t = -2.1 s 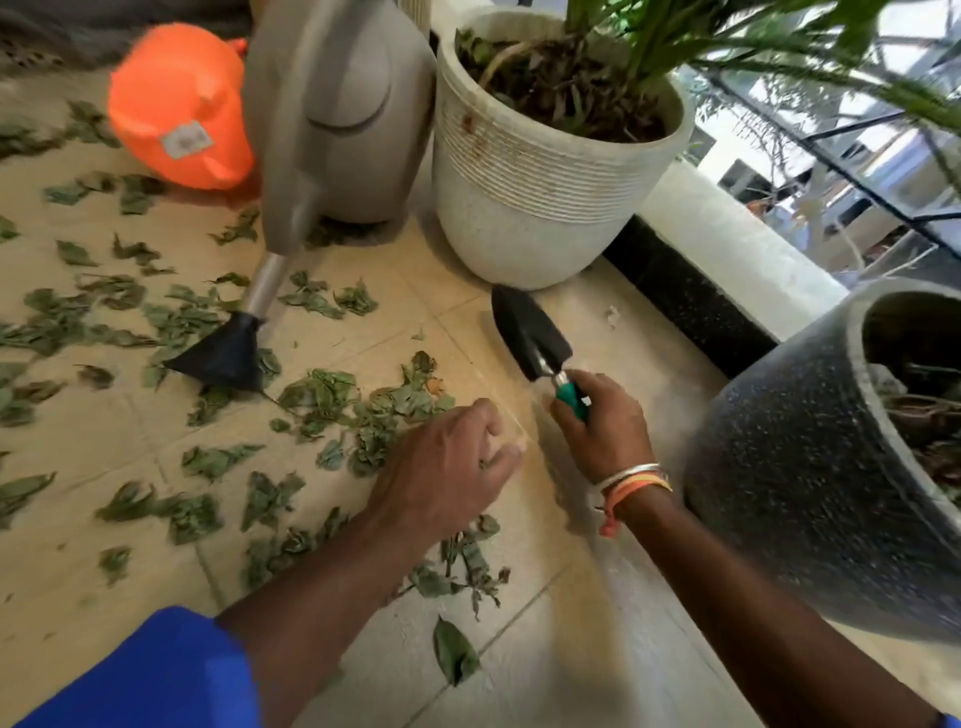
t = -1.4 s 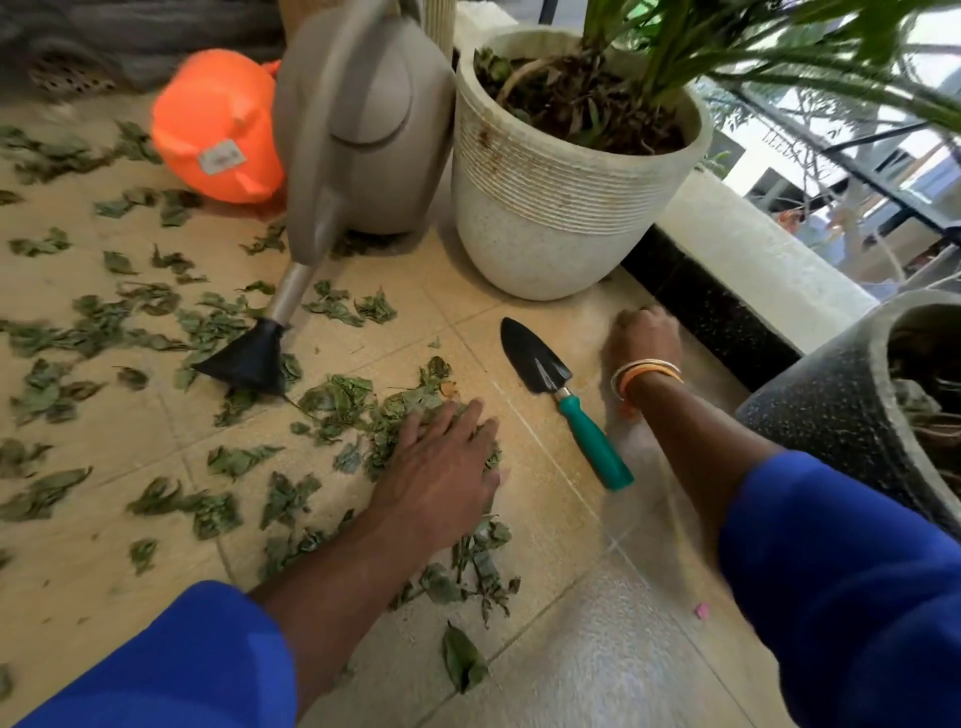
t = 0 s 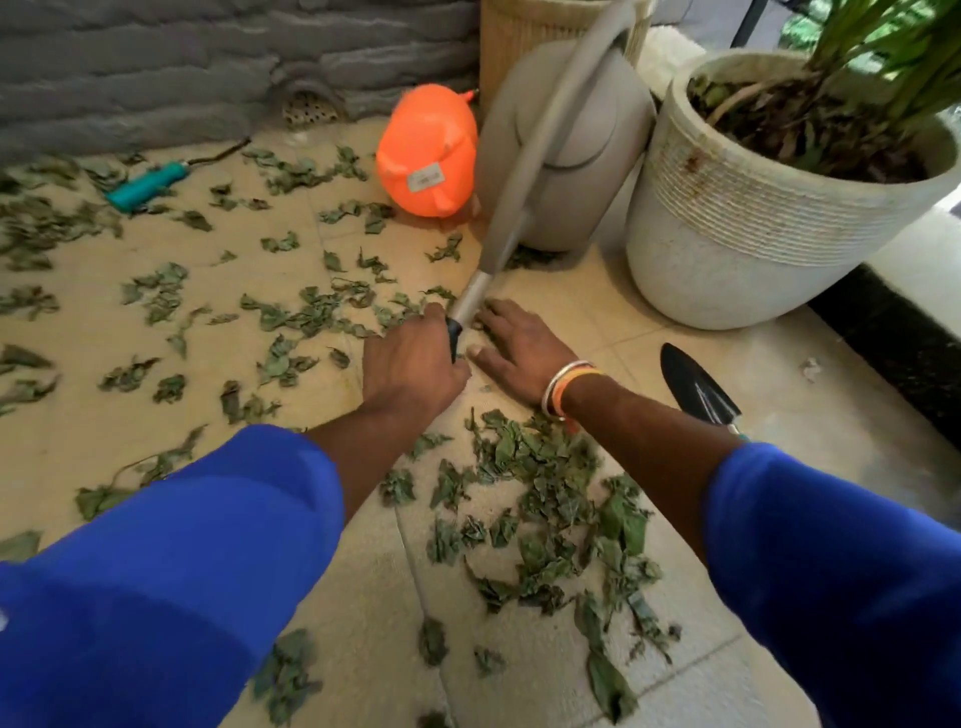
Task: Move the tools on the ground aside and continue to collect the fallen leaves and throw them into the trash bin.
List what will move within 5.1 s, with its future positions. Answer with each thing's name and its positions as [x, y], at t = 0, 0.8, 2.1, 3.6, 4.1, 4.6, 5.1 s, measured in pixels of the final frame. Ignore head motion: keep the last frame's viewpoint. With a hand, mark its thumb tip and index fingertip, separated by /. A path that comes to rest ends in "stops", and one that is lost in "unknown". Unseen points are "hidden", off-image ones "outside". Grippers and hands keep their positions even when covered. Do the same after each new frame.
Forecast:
grey watering can: [556, 153] [558, 110] [552, 218] stops
large bunch of fallen leaves: [548, 503] [548, 503] [548, 503] [485, 537] [445, 593] [383, 574] [364, 529]
left hand: [463, 351]/[437, 324] [439, 260]/[422, 246] [486, 58]/[452, 108] [551, 422]/[551, 375] [521, 432]/[522, 390] [476, 475]/[488, 422] [433, 698]/[477, 563]
right hand: [472, 351]/[478, 313] [522, 256]/[554, 224] [483, 318]/[489, 290] [628, 496]/[641, 439] [571, 583]/[608, 511] [391, 563]/[450, 480] outside

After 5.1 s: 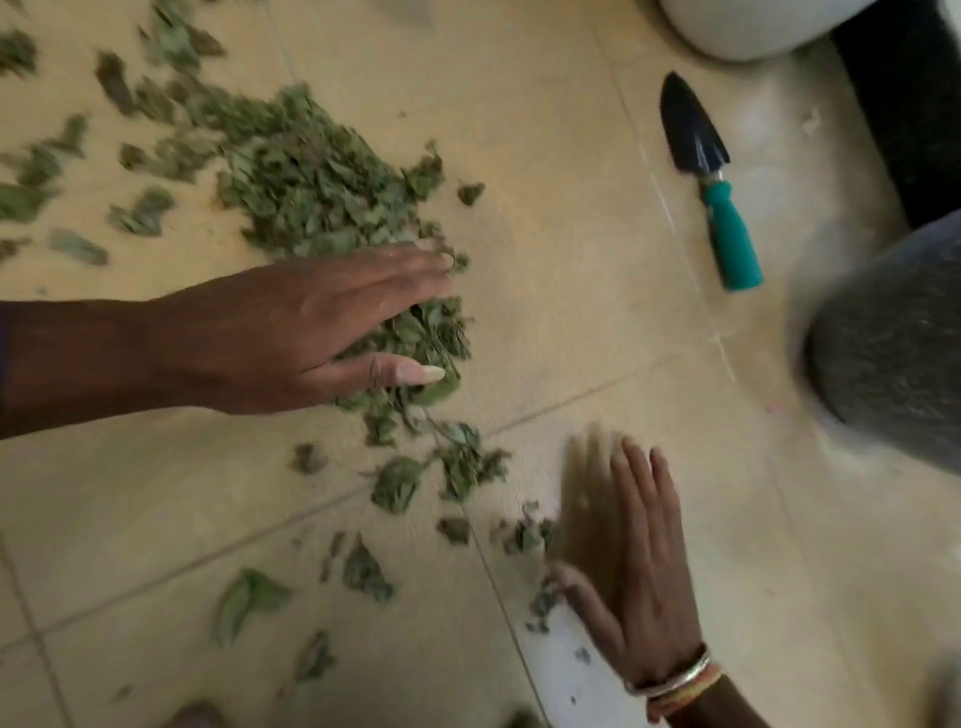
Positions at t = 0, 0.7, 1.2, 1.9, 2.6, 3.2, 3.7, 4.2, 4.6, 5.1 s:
large bunch of fallen leaves: [330, 210] [303, 229] [336, 280] [336, 280] [362, 317] [347, 257] [327, 202] [280, 116] outside hidden
left hand: [418, 366]/[456, 269] [398, 387]/[370, 271] [220, 582]/[141, 460] [123, 518]/outside [358, 212]/[324, 114] [283, 174]/[269, 122] [262, 137]/[290, 117] [178, 6]/outside unknown
right hand: [554, 552]/[611, 457] [356, 475]/[368, 346] outside/[293, 680] [245, 639]/[167, 547] [366, 424]/[423, 296] [347, 177]/[372, 114] [326, 147]/[308, 120] [273, 32]/[252, 15] unknown

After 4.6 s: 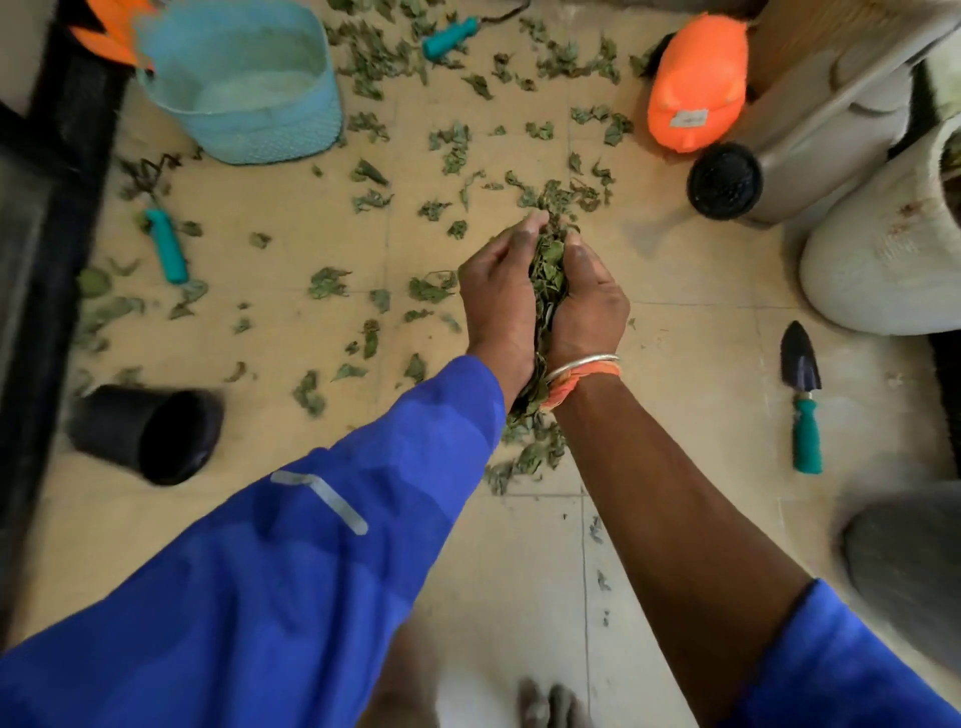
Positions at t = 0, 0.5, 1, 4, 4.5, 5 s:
large bunch of fallen leaves: [547, 285] [402, 248] hidden outside stops
left hand: [532, 235]/[543, 222] [230, 87]/[285, 21] unknown
right hand: [565, 256]/[557, 244] [377, 103]/[333, 87] unknown

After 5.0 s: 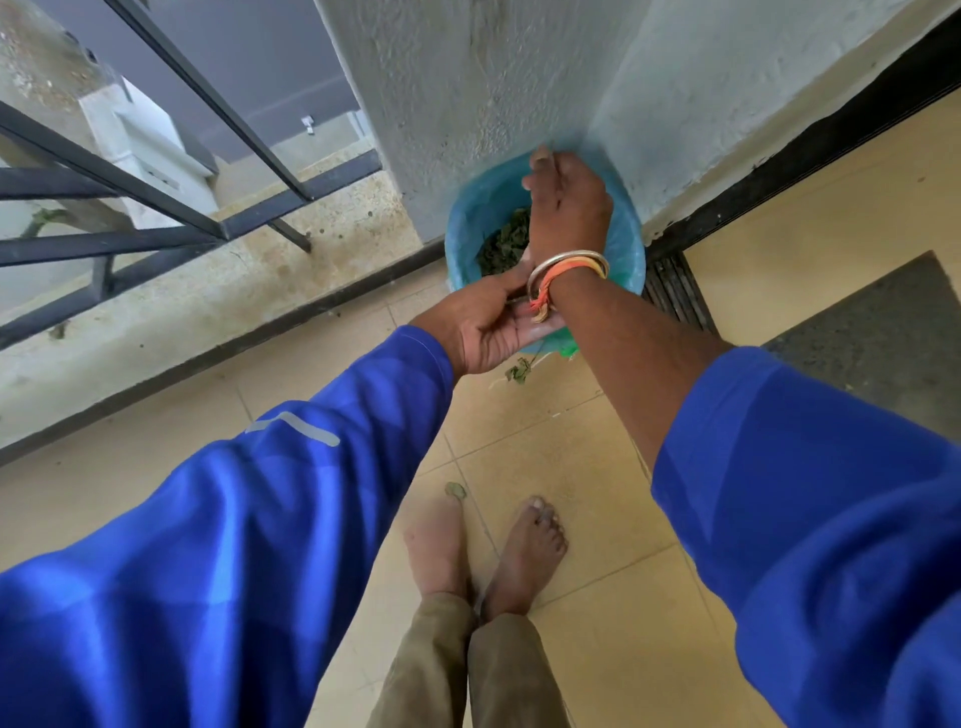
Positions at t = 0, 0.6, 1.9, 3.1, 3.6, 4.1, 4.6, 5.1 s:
small green leaf: [455, 491] [455, 491] [455, 491] [520, 311] hidden hidden hidden hidden
left hand: [421, 493]/[402, 471] [486, 367]/[496, 369] [435, 471]/[432, 470] [504, 323]/[519, 320] [579, 265]/[547, 230] unknown
right hand: [545, 156]/[527, 177] [552, 375]/[542, 376] [486, 452]/[480, 434] [516, 315]/[531, 293] [578, 282]/[611, 216] unknown

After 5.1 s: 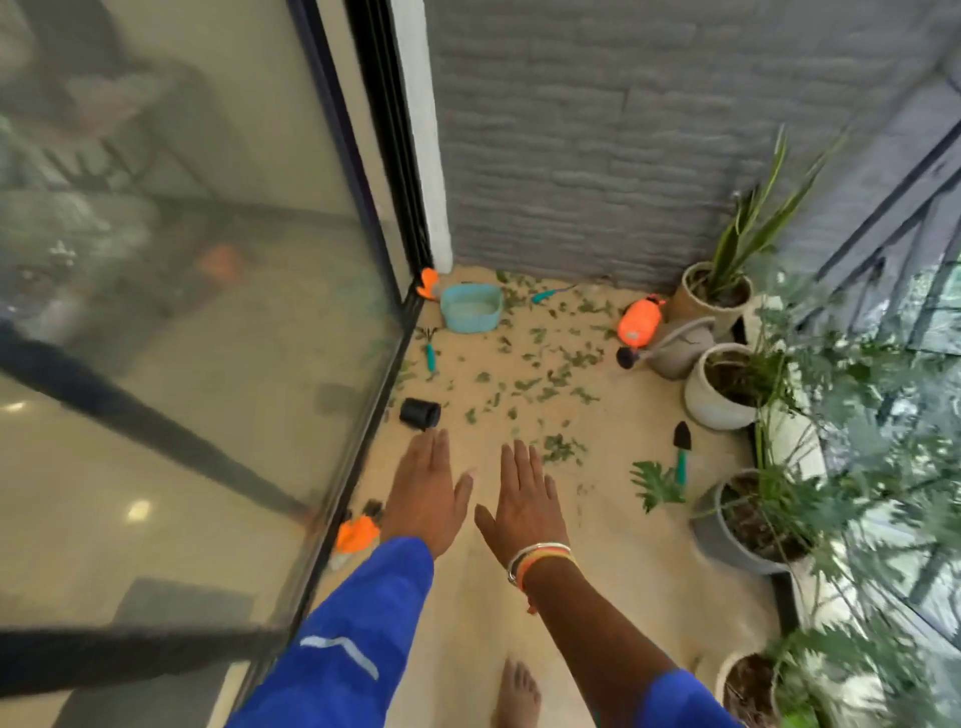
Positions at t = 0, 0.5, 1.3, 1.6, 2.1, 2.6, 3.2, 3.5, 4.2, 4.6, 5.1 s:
left hand: [470, 456]/[440, 414] [477, 321]/[460, 292] [537, 355]/[533, 338] [534, 420]/[536, 406] [543, 437]/[553, 424] [547, 445]/[552, 430] [580, 463]/[588, 450] [581, 457]/[588, 443] [565, 429]/[572, 422] [548, 428]/[555, 417] [557, 427]/[559, 414]
right hand: [479, 489]/[512, 433] [486, 343]/[516, 304] [533, 366]/[562, 355] [541, 441]/[567, 430] [527, 466]/[554, 456] [555, 454]/[577, 453] [563, 470]/[587, 482] [588, 512]/[584, 548] [533, 454]/[566, 453] [551, 439]/[578, 443] [566, 430]/[589, 442]

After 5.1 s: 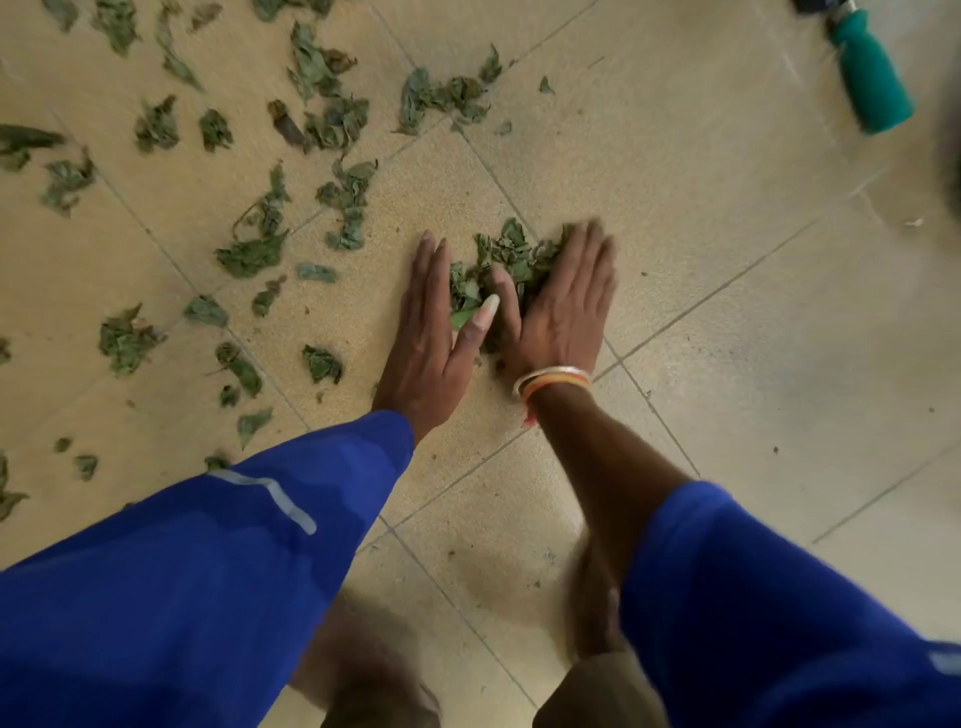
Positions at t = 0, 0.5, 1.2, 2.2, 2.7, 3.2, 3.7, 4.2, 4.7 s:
small bunch of fallen leaves: [503, 270] [478, 311] [404, 288] [307, 235] [281, 214] [215, 174] hidden hidden hidden
left hand: [485, 302]/[443, 243] [426, 298]/[395, 242] [311, 279]/[300, 235] [235, 242]/[209, 201] [226, 208]/[261, 183] [158, 119]/[170, 111] unknown
right hand: [503, 271]/[584, 235] [447, 369]/[521, 285] [381, 355]/[395, 251] [346, 262]/[382, 180] [307, 191]/[298, 176] [205, 122]/[234, 136] unknown

